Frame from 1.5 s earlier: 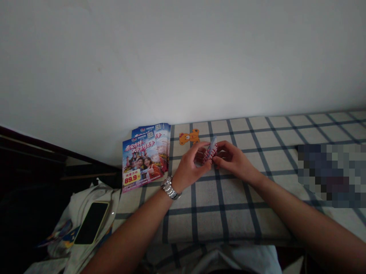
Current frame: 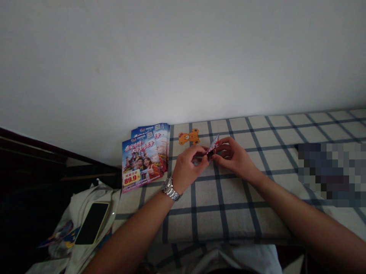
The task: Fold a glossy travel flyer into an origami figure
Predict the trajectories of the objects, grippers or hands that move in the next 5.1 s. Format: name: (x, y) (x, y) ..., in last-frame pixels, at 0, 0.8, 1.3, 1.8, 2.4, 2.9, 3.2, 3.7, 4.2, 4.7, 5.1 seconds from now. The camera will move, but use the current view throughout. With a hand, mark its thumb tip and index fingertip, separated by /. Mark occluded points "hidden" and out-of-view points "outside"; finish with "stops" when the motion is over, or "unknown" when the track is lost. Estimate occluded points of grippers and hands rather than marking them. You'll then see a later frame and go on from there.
left hand: (206, 157)/(207, 156) (208, 157)/(208, 157) (206, 157)/(206, 157) (207, 158)/(207, 156) (207, 157)/(206, 155) (205, 156)/(205, 148) (206, 156)/(209, 148) (199, 147)/(200, 145) (200, 148)/(200, 151) (204, 152)/(204, 150) (207, 156)/(207, 154)
right hand: (213, 157)/(217, 146) (213, 157)/(216, 159) (214, 159)/(216, 160) (214, 158)/(217, 159) (214, 157)/(217, 158) (215, 154)/(218, 153) (220, 149)/(219, 141) (221, 147)/(222, 144) (221, 146)/(222, 146) (222, 148)/(222, 146) (218, 155)/(214, 152)

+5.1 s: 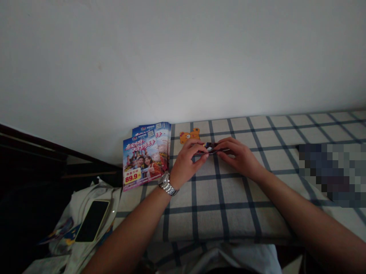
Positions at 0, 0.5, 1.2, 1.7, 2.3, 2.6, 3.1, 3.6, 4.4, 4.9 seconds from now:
folded paper origami boat: (210, 148) (210, 149) (210, 149) (211, 148) (210, 149) (210, 149) (210, 149) (210, 148) (209, 143) (233, 127)
left hand: (208, 155)/(208, 153) (208, 156)/(210, 155) (205, 154)/(207, 151) (205, 154)/(207, 154) (205, 156)/(208, 155) (205, 156)/(208, 155) (205, 155)/(209, 148) (204, 153)/(205, 147) (201, 150)/(198, 135) (202, 154)/(203, 145)
right hand: (219, 154)/(215, 151) (218, 156)/(212, 155) (219, 156)/(213, 152) (218, 157)/(212, 154) (218, 156)/(211, 149) (218, 156)/(211, 148) (218, 156)/(211, 148) (221, 152)/(216, 146) (224, 146)/(224, 144) (241, 134)/(242, 133)

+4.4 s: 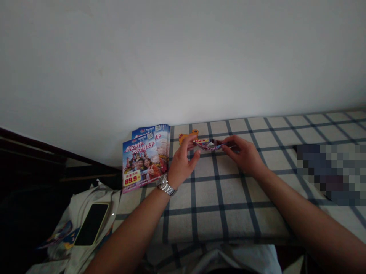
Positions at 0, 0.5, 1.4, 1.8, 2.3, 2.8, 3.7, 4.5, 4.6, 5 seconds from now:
folded paper origami boat: (208, 145) (231, 129) (242, 125) stops
glossy travel flyer: (141, 161) (141, 161) (141, 161) (141, 161) (141, 161) (141, 161) (146, 157) (155, 151) (155, 150) (165, 150)
left hand: (200, 151)/(197, 137) (201, 155)/(202, 146) (201, 156)/(203, 147) (202, 156)/(203, 148) (202, 157)/(204, 148) (201, 156)/(203, 147) (178, 146)/(173, 133) (174, 146)/(169, 133) (174, 145)/(171, 135) (184, 148)/(183, 136)
right hand: (222, 147)/(222, 145) (239, 135)/(240, 134) (248, 131)/(252, 127) (240, 133)/(241, 129) (219, 156)/(212, 149) stops

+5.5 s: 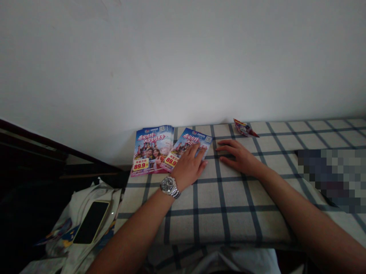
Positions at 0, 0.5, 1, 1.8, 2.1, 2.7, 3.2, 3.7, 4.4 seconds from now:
glossy travel flyer: (188, 152) (190, 154) (195, 157) (199, 160) (203, 162) stops
left hand: (206, 161)/(207, 149) (208, 164)/(208, 149) (207, 163)/(211, 151) (209, 166)/(212, 153) (209, 166)/(213, 154) (203, 162)/(206, 150) stops

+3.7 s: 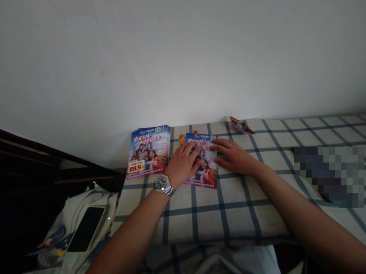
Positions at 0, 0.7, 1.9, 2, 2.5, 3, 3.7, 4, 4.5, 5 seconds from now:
left hand: (200, 160)/(202, 148) (200, 160)/(203, 148) (200, 160)/(203, 148) (201, 160)/(203, 148) (201, 161)/(203, 149) (207, 177)/(208, 162) (208, 183)/(209, 157) (207, 182)/(209, 162) (206, 177)/(209, 164) (204, 170)/(208, 164)
right hand: (216, 160)/(210, 149) (216, 160)/(210, 149) (216, 160)/(209, 149) (216, 160)/(209, 149) (217, 159)/(210, 148) (220, 156)/(211, 145) (218, 165)/(210, 152) (218, 166)/(211, 152) (218, 165)/(211, 152) (220, 177)/(212, 159)

